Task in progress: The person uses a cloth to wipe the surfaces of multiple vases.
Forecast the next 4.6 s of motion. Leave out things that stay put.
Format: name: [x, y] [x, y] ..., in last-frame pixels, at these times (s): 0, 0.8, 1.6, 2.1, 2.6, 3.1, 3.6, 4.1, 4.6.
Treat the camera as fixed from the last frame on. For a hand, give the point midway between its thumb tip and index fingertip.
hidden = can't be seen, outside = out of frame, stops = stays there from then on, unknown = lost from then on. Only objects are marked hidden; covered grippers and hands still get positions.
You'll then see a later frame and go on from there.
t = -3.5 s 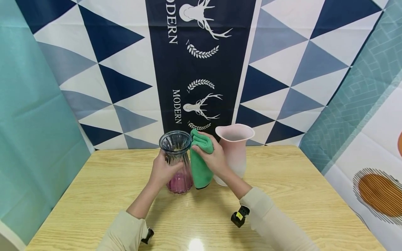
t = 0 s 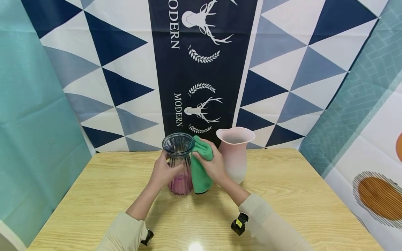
green cloth: [201, 166] [200, 174] [208, 195] [211, 194] [224, 185] [253, 179] [277, 174] [261, 167] [253, 167]
left hand: [185, 155] [185, 155] [184, 156] [177, 159] [192, 165] [210, 163] [225, 155] [232, 145] [239, 145]
right hand: [203, 146] [197, 154] [199, 174] [203, 172] [219, 162] [250, 154] [279, 148] [266, 143] [258, 143]

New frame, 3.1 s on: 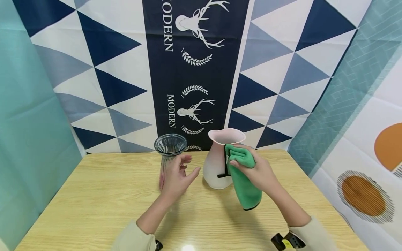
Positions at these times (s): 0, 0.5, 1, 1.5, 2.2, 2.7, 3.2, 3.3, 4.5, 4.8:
green cloth: [243, 177] [266, 172] [251, 166] [243, 167] [244, 171] [244, 179] [244, 182] [244, 183] [247, 166] [246, 167]
left hand: [202, 162] [217, 155] [224, 145] [230, 146] stops
right hand: [240, 154] [268, 148] [256, 143] [249, 143] [245, 151] [245, 160] [246, 164] [245, 165] [250, 146] [248, 146]

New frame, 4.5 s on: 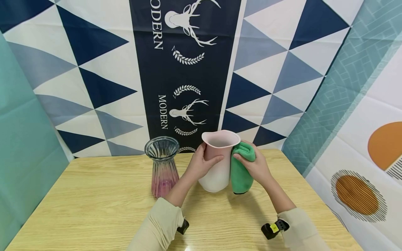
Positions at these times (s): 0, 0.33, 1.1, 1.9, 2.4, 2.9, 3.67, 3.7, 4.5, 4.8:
green cloth: [242, 168] [241, 169] [242, 178] [243, 186] [242, 179] [243, 168] [242, 172] [242, 172] [244, 184] [244, 186]
right hand: [244, 147] [242, 148] [241, 158] [241, 166] [241, 159] [245, 148] [240, 152] [240, 152] [241, 164] [241, 166]

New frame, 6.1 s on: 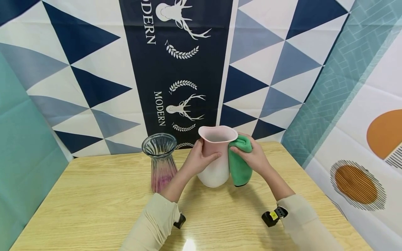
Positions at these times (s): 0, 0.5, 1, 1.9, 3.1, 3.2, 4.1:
green cloth: [240, 162] [240, 165] [241, 175] [242, 177] [239, 164] [239, 166] [241, 179]
right hand: [240, 140] [238, 146] [239, 155] [241, 157] [238, 144] [238, 145] [239, 160]

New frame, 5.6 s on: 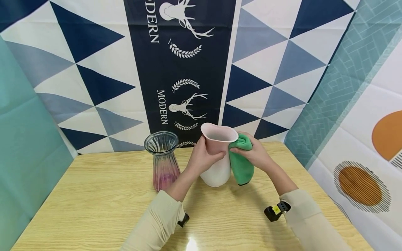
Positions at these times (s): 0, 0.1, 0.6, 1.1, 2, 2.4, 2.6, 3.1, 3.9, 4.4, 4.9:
green cloth: [241, 160] [241, 161] [241, 164] [242, 170] [244, 181] [243, 176] [242, 169] [241, 161] [241, 167] [242, 176] [243, 181]
right hand: [239, 140] [239, 140] [239, 146] [238, 153] [239, 163] [240, 157] [240, 150] [240, 141] [238, 148] [239, 158] [238, 162]

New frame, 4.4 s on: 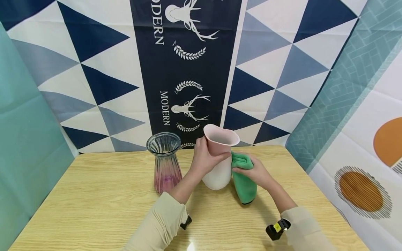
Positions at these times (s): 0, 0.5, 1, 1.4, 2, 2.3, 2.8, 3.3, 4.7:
green cloth: [244, 178] [244, 183] [243, 175] [242, 164] [241, 163] [242, 165] [242, 172] [243, 180] [243, 168]
right hand: [240, 161] [240, 164] [239, 157] [241, 145] [240, 144] [240, 146] [239, 153] [239, 162] [240, 148]

